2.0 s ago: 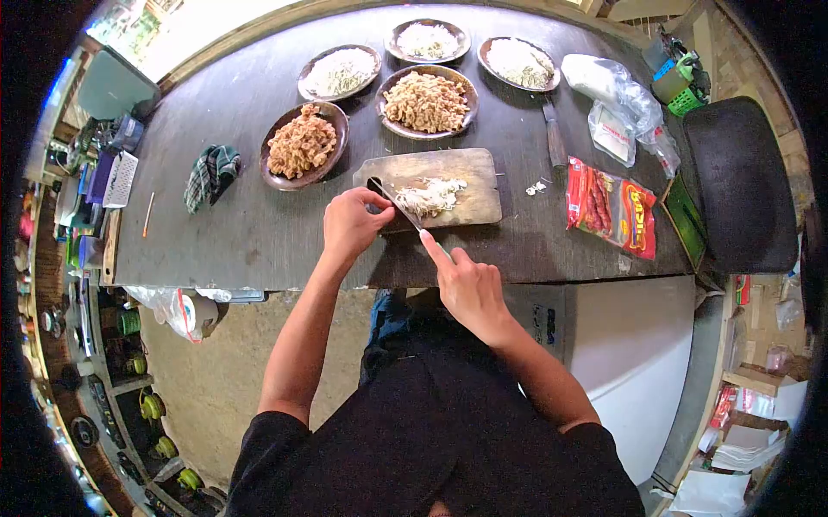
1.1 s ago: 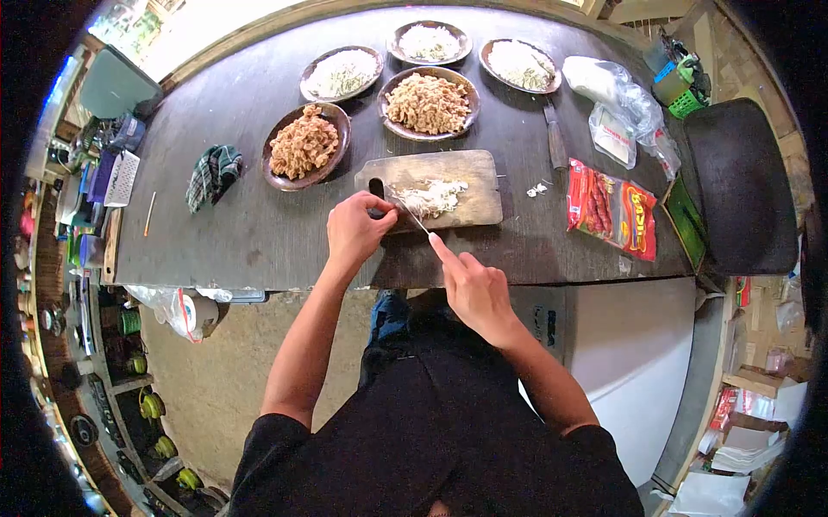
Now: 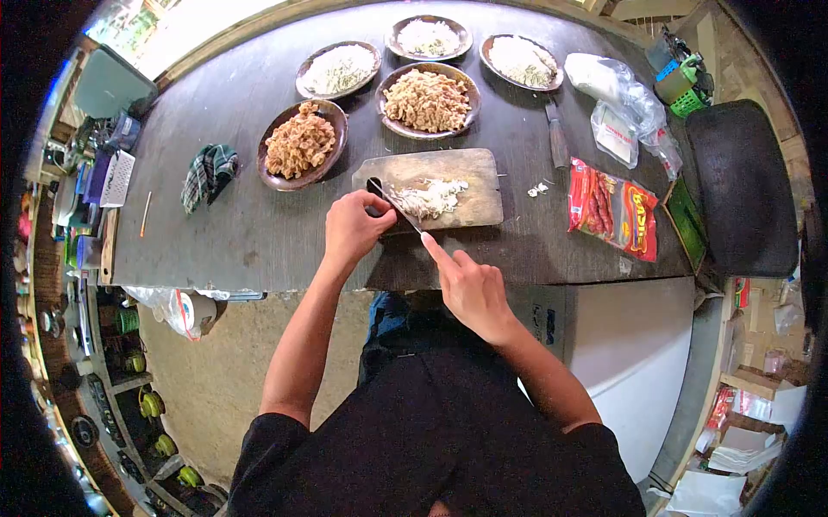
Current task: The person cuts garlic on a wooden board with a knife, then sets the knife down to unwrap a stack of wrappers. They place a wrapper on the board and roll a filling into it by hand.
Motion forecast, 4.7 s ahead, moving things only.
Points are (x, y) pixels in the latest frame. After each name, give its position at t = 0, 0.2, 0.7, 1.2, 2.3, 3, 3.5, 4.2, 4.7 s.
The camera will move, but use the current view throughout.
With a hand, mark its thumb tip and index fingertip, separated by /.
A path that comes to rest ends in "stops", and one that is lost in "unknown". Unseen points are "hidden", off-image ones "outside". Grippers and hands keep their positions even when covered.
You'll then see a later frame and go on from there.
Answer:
green-handled kitchen knife: (419, 230) (418, 227) (421, 233) (426, 239) (430, 235) (422, 232) (424, 236) (453, 213) (476, 200)
pile of pale chopped shreds: (433, 198) (433, 198) (433, 198) (433, 198) (433, 198) (433, 198) (433, 198) (452, 192) (459, 185)
left hand: (390, 213)/(382, 209) (391, 213)/(383, 210) (391, 213)/(384, 210) (389, 214)/(382, 210) (392, 216)/(386, 213) (391, 215)/(383, 211) (392, 215)/(385, 212) (415, 197)/(409, 196) (436, 185)/(429, 182)
right hand: (443, 268)/(428, 233) (441, 266)/(425, 229) (444, 271)/(428, 233) (447, 276)/(432, 238) (450, 274)/(437, 237) (444, 271)/(430, 234) (446, 275)/(433, 236) (471, 252)/(463, 216) (491, 244)/(490, 210)

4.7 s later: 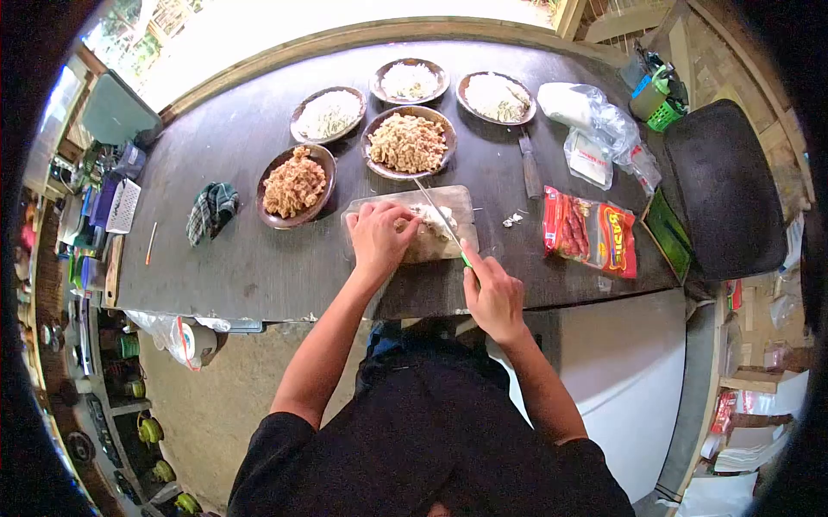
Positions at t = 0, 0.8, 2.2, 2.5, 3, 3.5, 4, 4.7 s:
green-handled kitchen knife: (453, 234) (496, 235) (503, 236) stops
pale square wrapper sheet: hidden hidden hidden hidden hidden hidden (594, 164) (559, 176)
left hand: (415, 222)/(409, 219) (409, 229)/(410, 205) (578, 171)/(572, 169) (572, 161)/(567, 160) (577, 162)/(572, 161) (577, 162)/(577, 161) (591, 156)/(589, 154) (552, 146)/(548, 149)
right hand: (467, 273)/(463, 242) (500, 274)/(508, 246) (593, 170)/(595, 169) (596, 168)/(597, 166) (595, 163)/(596, 161) (596, 172)/(596, 169) (605, 164)/(605, 160) (574, 160)/(569, 157)

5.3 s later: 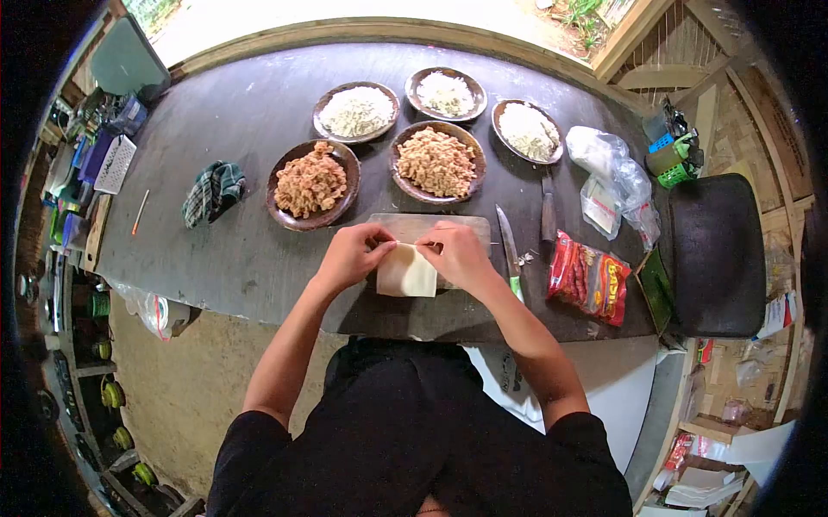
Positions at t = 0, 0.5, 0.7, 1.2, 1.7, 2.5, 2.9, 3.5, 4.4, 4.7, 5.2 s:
left hand: (393, 246)/(389, 243) (387, 247)/(389, 241) (388, 250)/(388, 246) (397, 247)/(391, 243) (396, 242)/(393, 240) (379, 249)/(381, 249) (393, 244)/(387, 240) (390, 249)/(389, 245) (390, 262)/(389, 260) (391, 258)/(388, 258) (389, 272)/(386, 270)
right hand: (423, 250)/(423, 245) (424, 250)/(420, 246) (425, 254)/(421, 246) (424, 250)/(422, 248) (427, 249)/(426, 247) (424, 264)/(422, 248) (423, 256)/(418, 246) (422, 263)/(418, 251) (423, 273)/(420, 262) stops

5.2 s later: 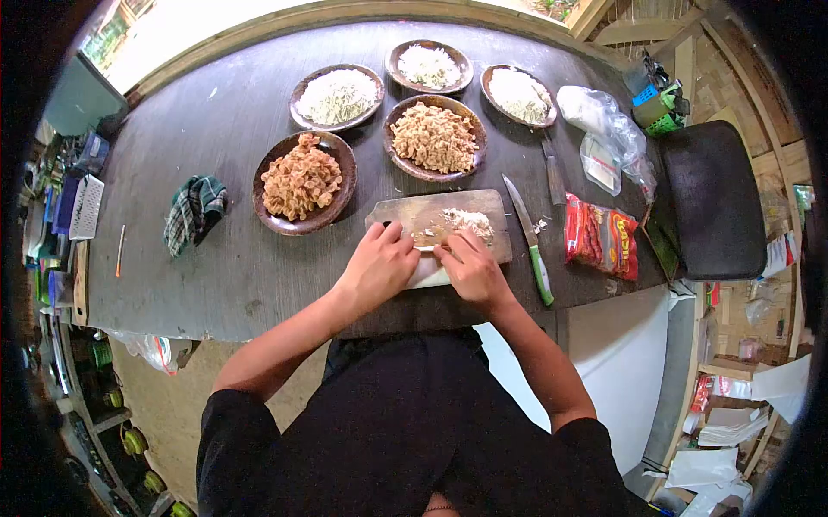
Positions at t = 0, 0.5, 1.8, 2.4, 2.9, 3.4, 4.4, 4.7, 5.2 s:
green-handled kitchen knife: (532, 240) (532, 240) (532, 240) (532, 240) (532, 240) (532, 240) (530, 235) (531, 237) (463, 277)
pale square wrapper sheet: (427, 266) (427, 268) (430, 261) (432, 263) (431, 254) (433, 255) (449, 254) (439, 246) (431, 234)
left hand: (408, 263)/(403, 261) (411, 250)/(407, 249) (408, 267)/(406, 266) (415, 271)/(413, 267) (416, 253)/(408, 253) (414, 261)/(411, 259) (451, 260)/(447, 257) (440, 250)/(434, 248) (431, 248)/(429, 242)
right hand: (443, 258)/(438, 249) (448, 257)/(442, 247) (450, 270)/(444, 257) (451, 274)/(446, 263) (452, 263)/(447, 250) (454, 276)/(446, 260) (525, 263)/(532, 243) (535, 268)/(536, 240) (473, 319)/(469, 280)

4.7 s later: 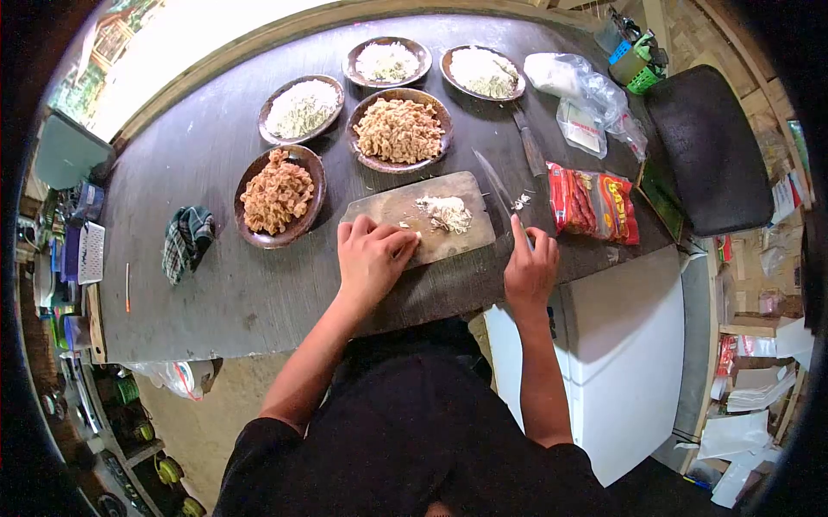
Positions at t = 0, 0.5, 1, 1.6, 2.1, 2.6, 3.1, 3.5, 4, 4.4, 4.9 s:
green-handled kitchen knife: (511, 213) (441, 264) (442, 268) (429, 250) (439, 263) (442, 258) (434, 256) (439, 262) (438, 256) (450, 257) (433, 259)
right hand: (521, 245)/(516, 215) (460, 307)/(448, 267) (461, 315)/(448, 271) (445, 295)/(433, 253) (452, 308)/(442, 267) (455, 302)/(448, 262) (447, 296)/(438, 258) (453, 305)/(443, 265) (455, 296)/(445, 258) (462, 300)/(455, 260) (448, 301)/(437, 261)

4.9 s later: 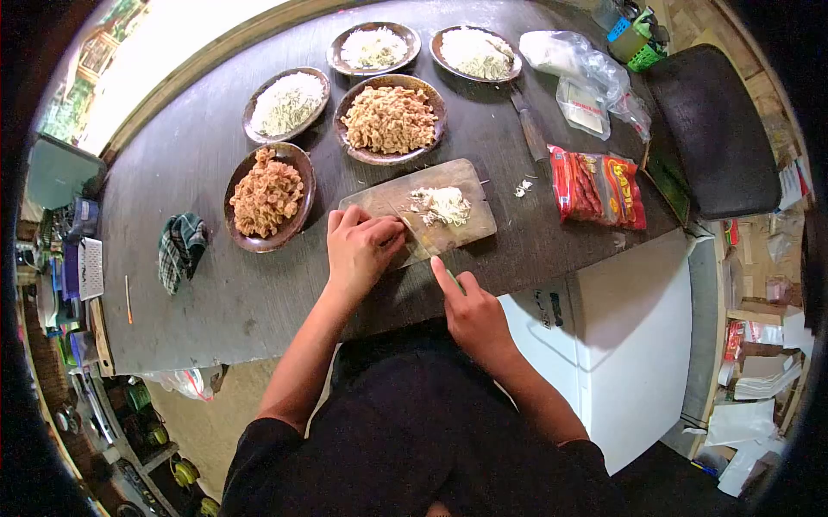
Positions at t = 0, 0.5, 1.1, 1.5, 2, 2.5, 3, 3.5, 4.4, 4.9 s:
green-handled kitchen knife: (431, 256) (436, 261) (441, 250) (428, 253) (434, 257) (421, 242) (427, 253) stops
right hand: (449, 297)/(436, 257) (451, 301)/(442, 262) (456, 287)/(446, 251) (444, 295)/(433, 255) (450, 296)/(441, 256) (442, 285)/(427, 242) (444, 296)/(432, 255) (448, 294)/(437, 254) (445, 296)/(433, 256) (447, 290)/(436, 250)

